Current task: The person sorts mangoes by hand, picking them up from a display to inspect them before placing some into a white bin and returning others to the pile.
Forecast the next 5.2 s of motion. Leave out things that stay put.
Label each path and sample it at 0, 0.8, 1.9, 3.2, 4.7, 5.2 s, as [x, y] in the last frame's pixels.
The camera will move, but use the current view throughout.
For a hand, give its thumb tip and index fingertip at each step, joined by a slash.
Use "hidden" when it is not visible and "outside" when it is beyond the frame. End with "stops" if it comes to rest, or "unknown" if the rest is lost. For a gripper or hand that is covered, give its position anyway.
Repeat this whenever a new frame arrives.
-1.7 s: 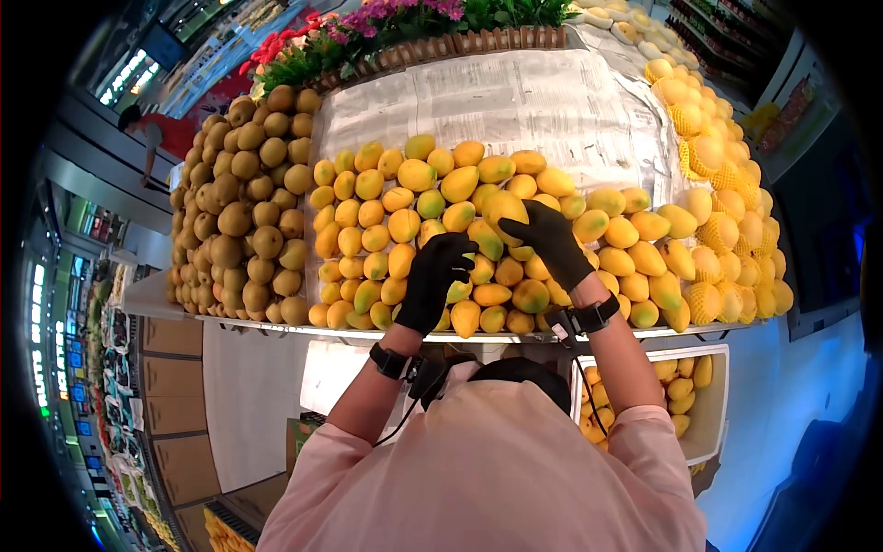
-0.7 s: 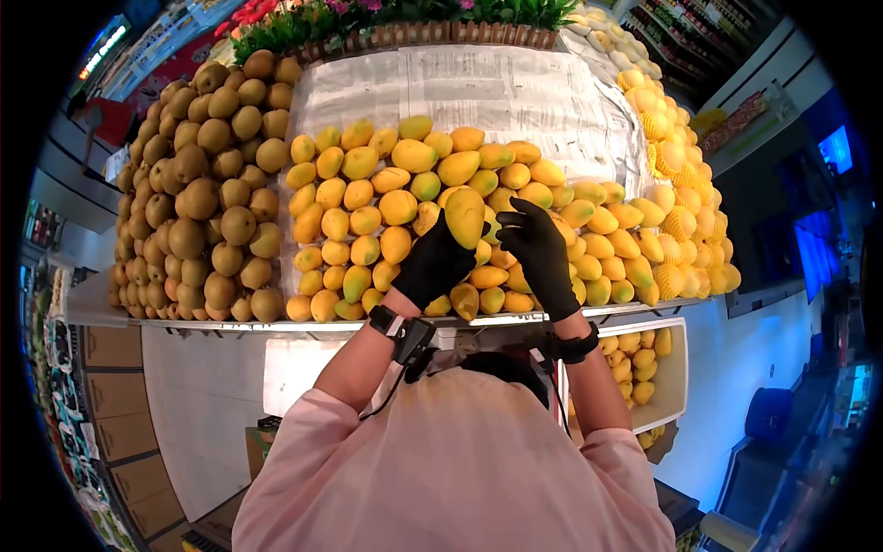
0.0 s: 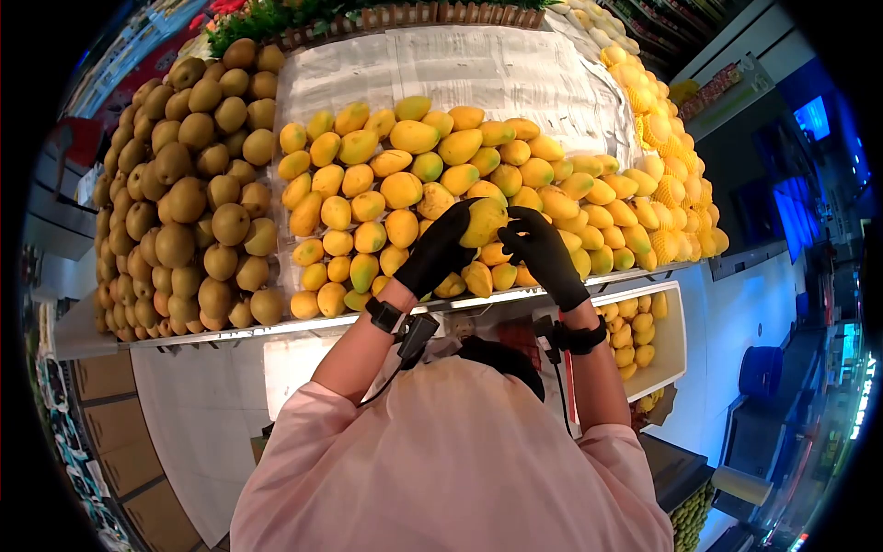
yellow mango with green tinge: [483, 221] [517, 258] [642, 368] [591, 376] hidden hidden
left hand: [479, 229]/[482, 207] [471, 245]/[489, 239] [556, 271]/[566, 270] [578, 283]/[579, 283] [562, 290]/[561, 305] [534, 271]/[539, 279]
right hand: [500, 235]/[506, 215] [513, 281]/[539, 242] [619, 385]/[635, 376] [590, 382]/[589, 383] [623, 355]/[618, 355] [620, 346]/[618, 349]

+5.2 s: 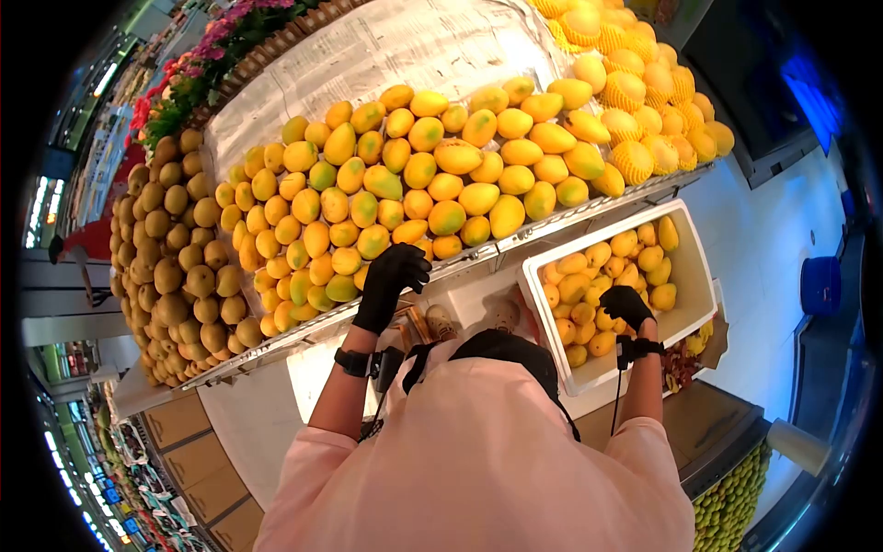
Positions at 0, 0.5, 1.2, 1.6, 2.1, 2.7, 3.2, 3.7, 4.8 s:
left hand: [402, 251]/[419, 256] [340, 255]/[347, 260] [272, 256]/[287, 262] [263, 258]/[275, 264] [253, 265]/[267, 266] [257, 258]/[272, 264] [255, 256]/[271, 255] [261, 259]/[273, 260] [262, 266]/[277, 267]
right hand: [605, 299]/[604, 303] [589, 298]/[585, 299] [550, 270]/[544, 264] [515, 241]/[516, 248] [480, 214]/[475, 212] [404, 141]/[407, 145] [316, 131]/[317, 111] [293, 140]/[300, 110] [273, 125]/[283, 116]

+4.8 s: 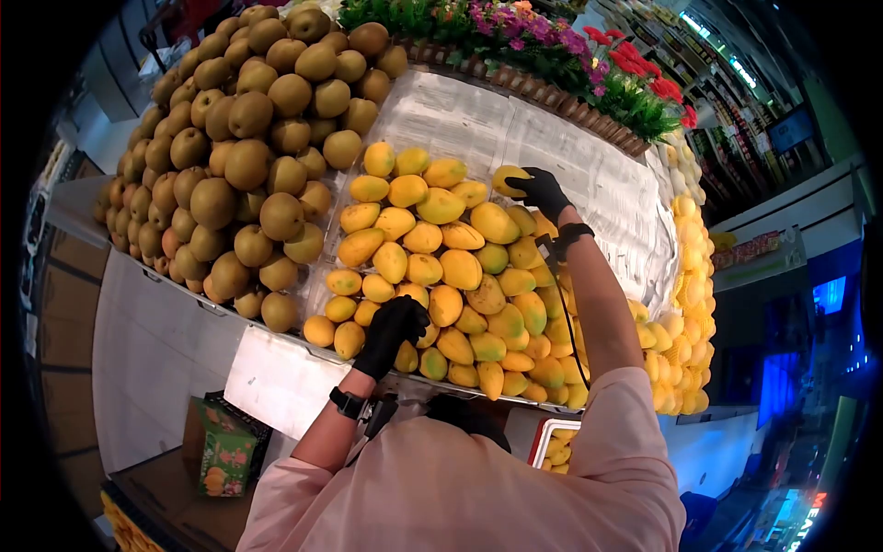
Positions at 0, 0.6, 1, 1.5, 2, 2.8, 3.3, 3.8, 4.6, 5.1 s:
broad yellow mango: [510, 181] [565, 240] [563, 300] [550, 324] [505, 328] [525, 335] [481, 327] [494, 351] [591, 398] [615, 450]
left hand: [406, 301]/[419, 315] [440, 316]/[450, 330] [467, 327]/[476, 339] [498, 347]/[502, 324] [486, 336]/[490, 316] [495, 349]/[500, 326] [469, 367]/[482, 352] [480, 377]/[495, 360] [576, 391]/[574, 390] [589, 407]/[591, 403]
right hand: [510, 178]/[512, 173] [550, 260]/[565, 233] [578, 316]/[559, 288] [529, 341]/[565, 310] [509, 356]/[537, 317] [506, 350]/[546, 318] [502, 384]/[540, 338] [549, 383]/[551, 366] [571, 405]/[606, 389] [613, 457]/[611, 442]

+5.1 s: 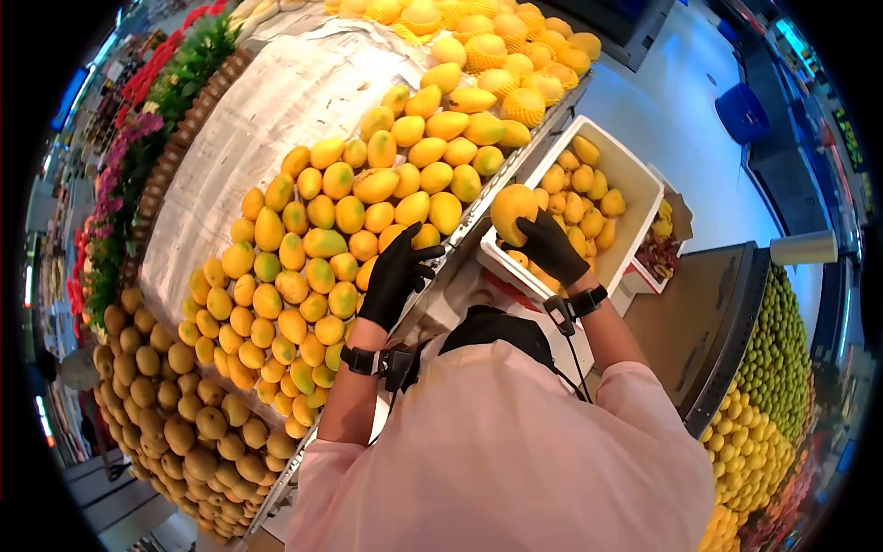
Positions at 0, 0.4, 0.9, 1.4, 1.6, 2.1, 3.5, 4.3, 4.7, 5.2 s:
broad yellow mango: [515, 213] [592, 235] [632, 232] [604, 225] [599, 221] [595, 208] hidden hidden hidden hidden
left hand: [412, 240]/[423, 226] [444, 235]/[452, 223] [442, 256]/[447, 241] [433, 279]/[433, 259] [435, 280]/[433, 259] [439, 281]/[436, 261] [404, 287]/[403, 291] [272, 334]/[283, 330] [247, 357]/[254, 356] [241, 374]/[246, 375]
right hand: [521, 220]/[509, 207] [586, 251]/[588, 237] [635, 230]/[632, 224] [604, 221]/[600, 220] [602, 217]/[601, 216] [600, 192]/[599, 198] [592, 197]/[588, 203] [552, 193]/[561, 179] [495, 182]/[502, 166] [353, 189]/[353, 182]

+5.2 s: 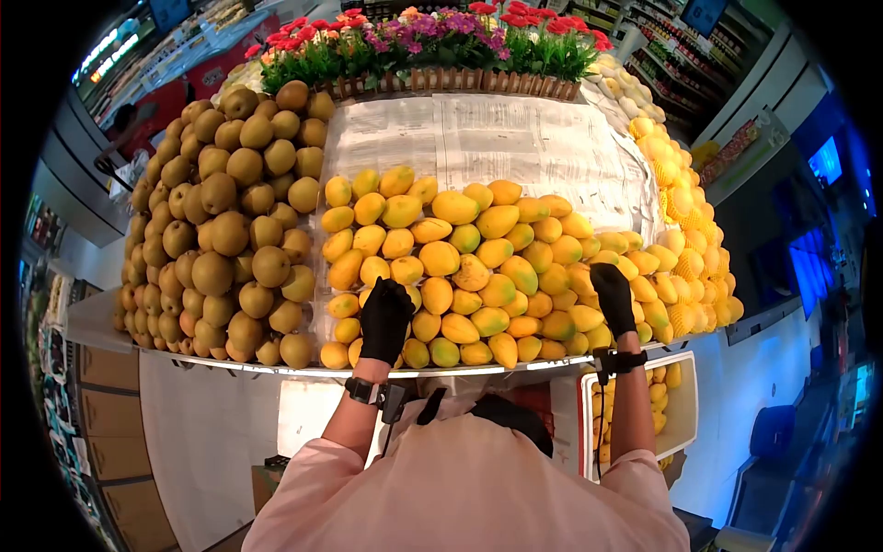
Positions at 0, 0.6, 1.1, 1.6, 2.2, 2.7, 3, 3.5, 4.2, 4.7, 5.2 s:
orange-yellow mango: [504, 192] [504, 192] [502, 189] [502, 185] [527, 204] [511, 256] [499, 281] [483, 269] [492, 273] [499, 304] [505, 304]
left hand: [381, 281]/[389, 287] [391, 306]/[398, 312] [392, 311]/[400, 315] [391, 309]/[400, 309] [417, 298]/[425, 296] [467, 279]/[477, 268] [482, 276]/[491, 273] [497, 304]/[500, 293] [486, 290]/[481, 268] [487, 314]/[488, 282] [502, 320]/[495, 284]
right hand: [594, 275]/[593, 269] [522, 208]/[529, 191] [495, 204]/[505, 183] [498, 191]/[504, 181] [534, 216]/[528, 201] [508, 277]/[520, 239] [505, 297]/[513, 257] [513, 292]/[511, 265] [507, 294]/[513, 263] [508, 317]/[511, 277] [515, 326]/[524, 280]

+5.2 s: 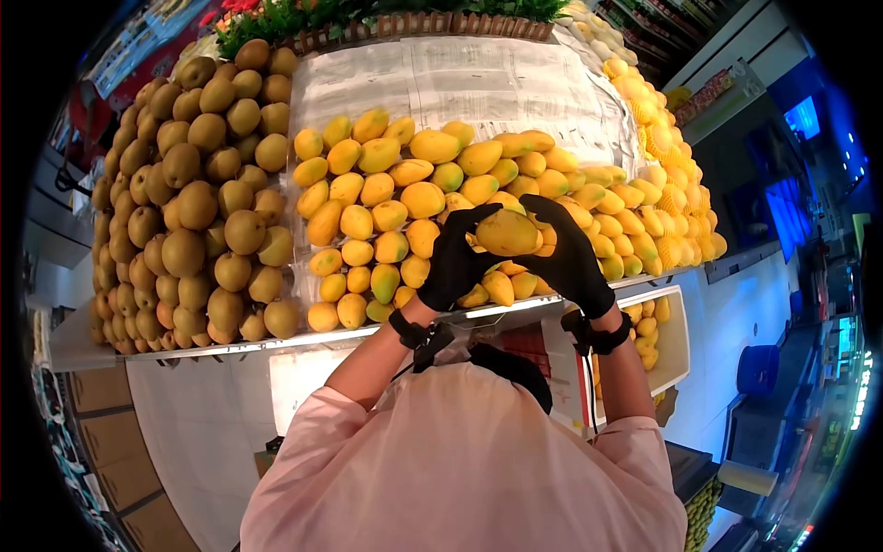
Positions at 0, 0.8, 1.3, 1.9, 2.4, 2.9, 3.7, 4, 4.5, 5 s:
orange-yellow mango: [508, 233] [546, 257] [633, 301] [660, 359] [659, 370] [642, 362] [653, 356] hidden hidden hidden
left hand: [504, 252]/[494, 214] [534, 264]/[535, 278] [592, 273]/[591, 297] [634, 308]/[626, 327] [614, 301]/[610, 319] [590, 296]/[588, 314] [582, 297]/[581, 313] [597, 304]/[588, 320] [600, 306]/[591, 319] [604, 303]/[602, 321]
right hand: [520, 256]/[527, 207] [554, 262]/[551, 257] [647, 311]/[637, 302] [662, 365]/[659, 357] [650, 377]/[658, 367] [653, 359]/[651, 359] [665, 354]/[663, 357] [663, 355]/[661, 357] [665, 354]/[662, 355] [675, 359]/[674, 360]

